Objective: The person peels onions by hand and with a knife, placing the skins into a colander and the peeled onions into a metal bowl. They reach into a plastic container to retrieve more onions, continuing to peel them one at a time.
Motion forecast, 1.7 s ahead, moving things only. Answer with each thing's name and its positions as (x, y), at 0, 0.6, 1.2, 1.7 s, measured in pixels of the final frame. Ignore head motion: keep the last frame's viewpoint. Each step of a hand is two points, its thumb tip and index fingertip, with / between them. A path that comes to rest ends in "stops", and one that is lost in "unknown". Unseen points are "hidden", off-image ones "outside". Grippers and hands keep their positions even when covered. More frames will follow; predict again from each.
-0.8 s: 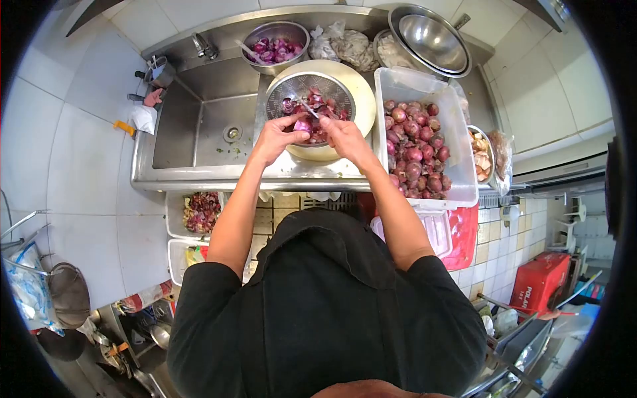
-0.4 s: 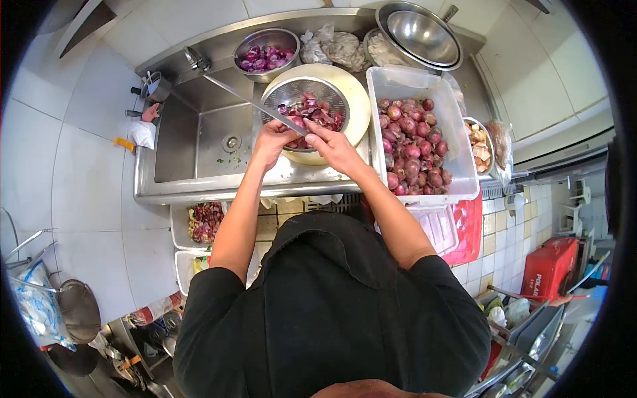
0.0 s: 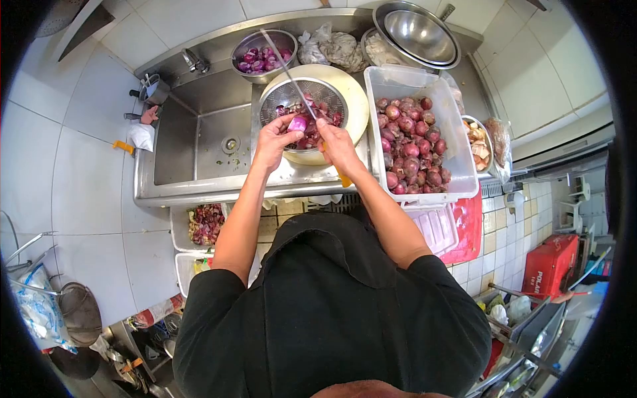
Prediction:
long knife with orange handle: (309, 107) (325, 106) (307, 104) (296, 109)
left hand: (301, 133)/(298, 115) (292, 123)/(294, 106) (301, 125)/(298, 109) (297, 120)/(294, 109)
right hand: (319, 120)/(318, 142) (330, 110)/(327, 130) (317, 114)/(312, 135) (311, 120)/(306, 120)

